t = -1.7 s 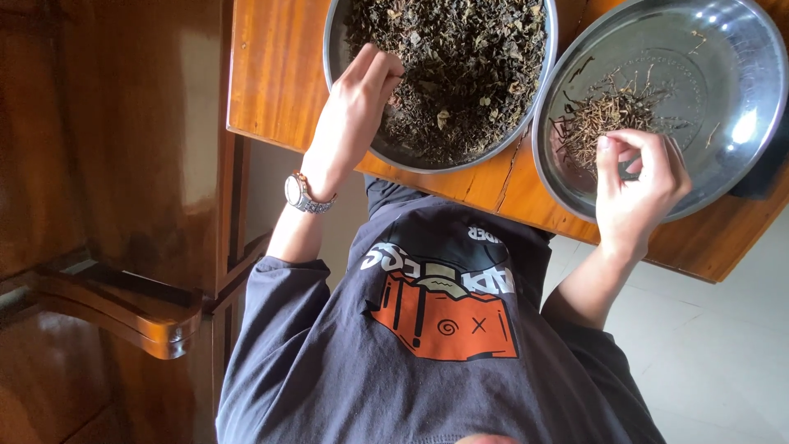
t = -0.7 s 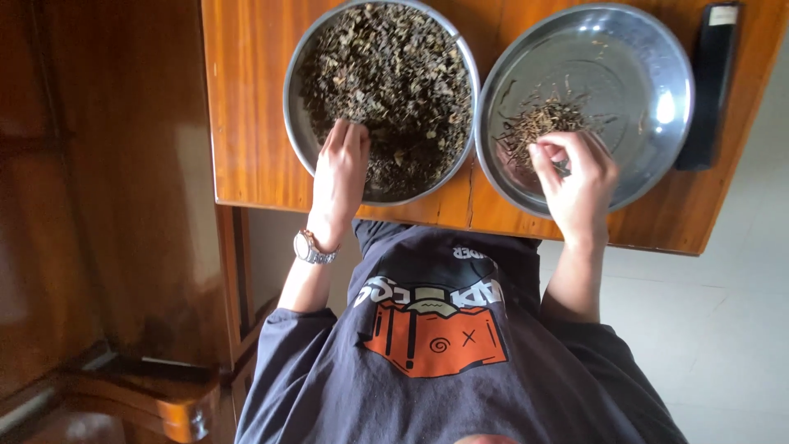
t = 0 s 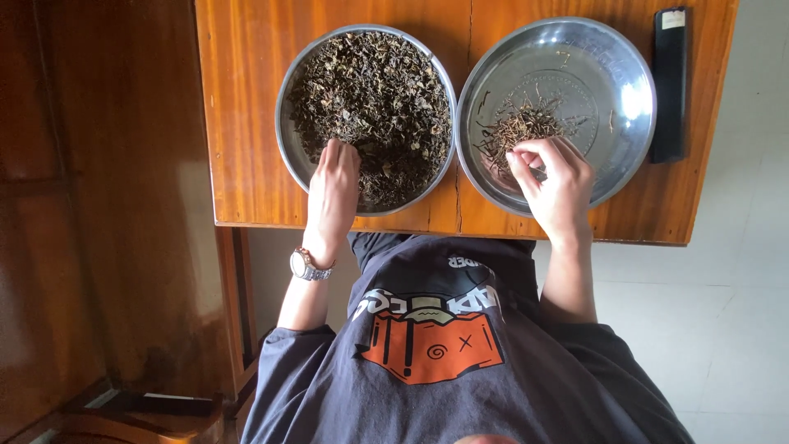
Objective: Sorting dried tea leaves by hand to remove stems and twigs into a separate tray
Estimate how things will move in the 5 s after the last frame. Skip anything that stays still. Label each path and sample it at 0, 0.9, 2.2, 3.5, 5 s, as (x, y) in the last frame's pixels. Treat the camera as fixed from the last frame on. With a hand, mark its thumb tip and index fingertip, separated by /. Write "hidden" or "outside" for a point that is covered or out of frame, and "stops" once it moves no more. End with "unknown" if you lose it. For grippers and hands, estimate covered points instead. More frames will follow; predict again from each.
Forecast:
left hand: (349, 163)/(354, 163) (343, 149)/(341, 146) (330, 142)/(326, 147) (345, 136)/(352, 133) (374, 137)/(373, 138)
right hand: (513, 151)/(517, 153) (514, 157)/(518, 158) (513, 156)/(516, 159) (509, 157)/(515, 160) (484, 158)/(491, 157)

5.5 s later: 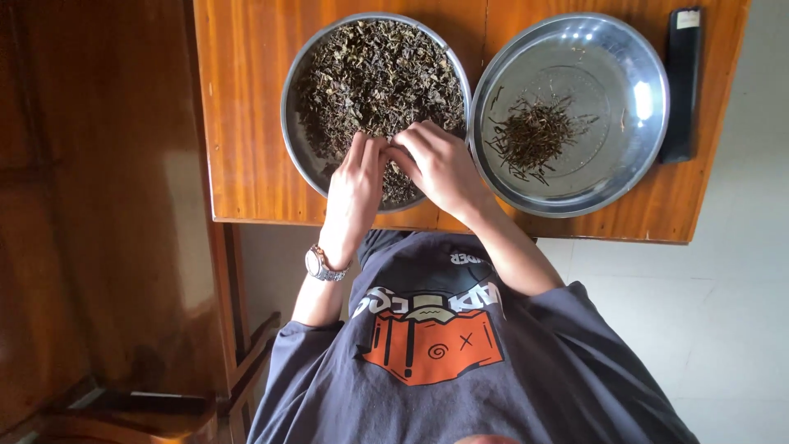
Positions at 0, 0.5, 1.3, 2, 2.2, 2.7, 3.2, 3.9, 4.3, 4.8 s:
dried tea stem: (386, 144) (390, 146) (401, 160) (506, 157) (545, 158) (542, 162) hidden hidden hidden hidden
left hand: (385, 157)/(386, 151) (386, 158)/(386, 152) (397, 166)/(399, 163) (501, 169)/(505, 163) (525, 172)/(532, 167) (411, 138)/(413, 145) (399, 167)/(380, 135) (388, 187)/(406, 155) (356, 178)/(384, 153) (381, 169)/(395, 163)
right hand: (389, 150)/(396, 144) (395, 151)/(398, 148) (405, 164)/(409, 155) (512, 158)/(508, 161) (549, 156)/(547, 159) (549, 154)/(549, 153) (532, 154)/(527, 154) (526, 156)/(522, 156) (526, 160)/(524, 160) (524, 162)/(522, 163)

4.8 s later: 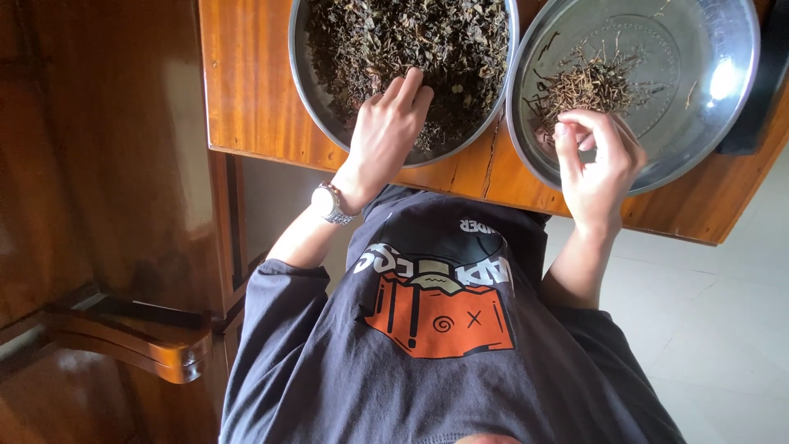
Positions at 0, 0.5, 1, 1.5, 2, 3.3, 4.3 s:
dried tea stem: hidden hidden (427, 91) (431, 87) (542, 108) hidden hidden
left hand: (399, 105)/(416, 99) (417, 92)/(416, 96) (421, 98)/(426, 93) (412, 99)/(419, 84) (415, 101)/(410, 100) (397, 105)/(429, 93) (418, 103)/(431, 94)
right hand: (566, 119)/(563, 119) (539, 119)/(541, 117) (434, 94)/(436, 90) (440, 91)/(440, 91) (560, 103)/(554, 107) (583, 117)/(586, 123) (577, 120)/(583, 118)

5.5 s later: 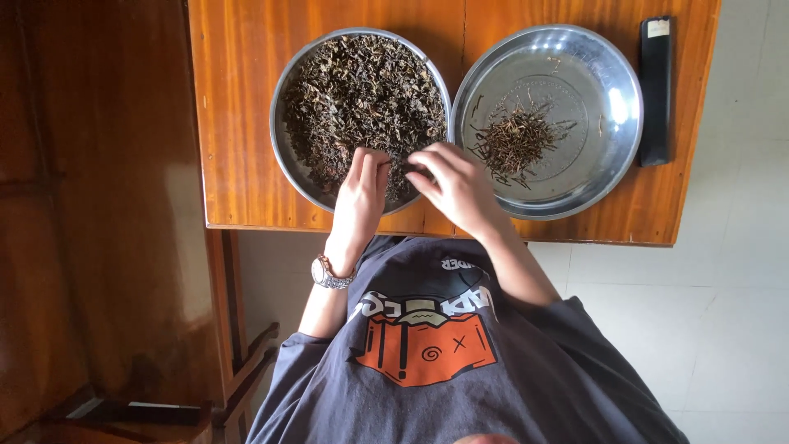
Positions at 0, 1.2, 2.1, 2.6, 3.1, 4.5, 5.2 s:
dried tea stem: (393, 162) (389, 145) (384, 146) (387, 153) (404, 142) hidden hidden
left hand: (386, 165)/(388, 163) (386, 154)/(389, 148) (380, 154)/(380, 154) (381, 158)/(383, 155) (382, 164)/(381, 155) (350, 142)/(353, 141) (441, 181)/(440, 178)
right hand: (414, 170)/(411, 161) (395, 142)/(395, 138) (393, 144)/(389, 134) (393, 150)/(394, 146) (406, 144)/(406, 146) (526, 153)/(529, 154) (450, 177)/(453, 177)

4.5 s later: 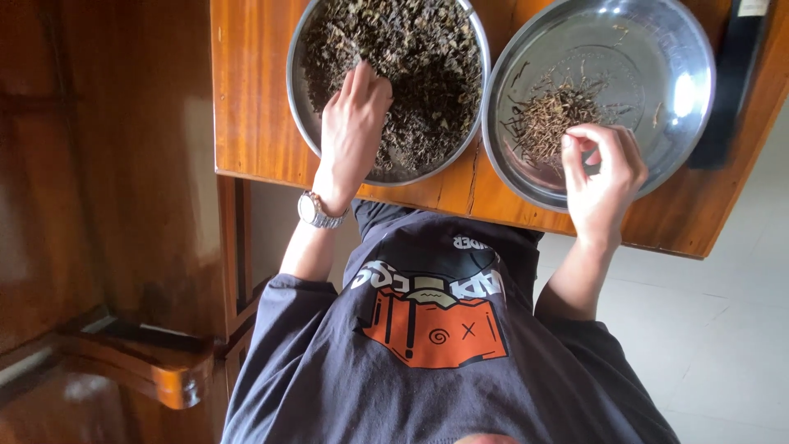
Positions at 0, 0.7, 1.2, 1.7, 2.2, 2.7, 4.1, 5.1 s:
dried tea stem: hidden (476, 148) (538, 159) (568, 158) (576, 152) hidden hidden hidden
left hand: (375, 94)/(379, 94) (470, 151)/(469, 148) (533, 158)/(537, 155) (560, 160)/(551, 162) (444, 84)/(439, 61) (424, 122)/(428, 88) (413, 19)/outside (471, 98)/(473, 70)
right hand: (570, 132)/(573, 133) (481, 149)/(484, 149) (539, 160)/(542, 163) (577, 158)/(579, 157) (576, 152)/(583, 148) (555, 136)/(558, 133) (552, 139)/(556, 134) (549, 138)/(552, 135)

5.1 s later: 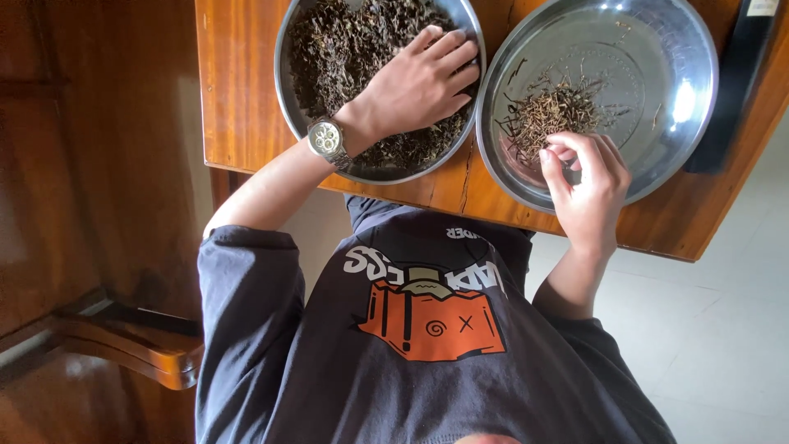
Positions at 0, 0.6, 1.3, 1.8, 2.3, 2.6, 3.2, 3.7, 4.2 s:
dark dried tea sprig: hidden hidden hidden hidden hidden hidden (346, 52) (346, 49) (348, 78)
left hand: (471, 99)/(474, 70) (425, 126)/(473, 114) (358, 30)/outside (316, 24)/(318, 21) (348, 48)/(339, 52) (356, 45)/(345, 49) (345, 51)/(340, 53) (344, 42)/(342, 48) (356, 69)/(362, 65)
right hand: (548, 145)/(552, 143) (546, 149)/(549, 145) (543, 151)/(546, 147) (542, 150)/(546, 145) (540, 151)/(545, 147) (540, 152)/(543, 147) (539, 151)/(542, 148) (535, 152)/(541, 148) (505, 144)/(511, 136)

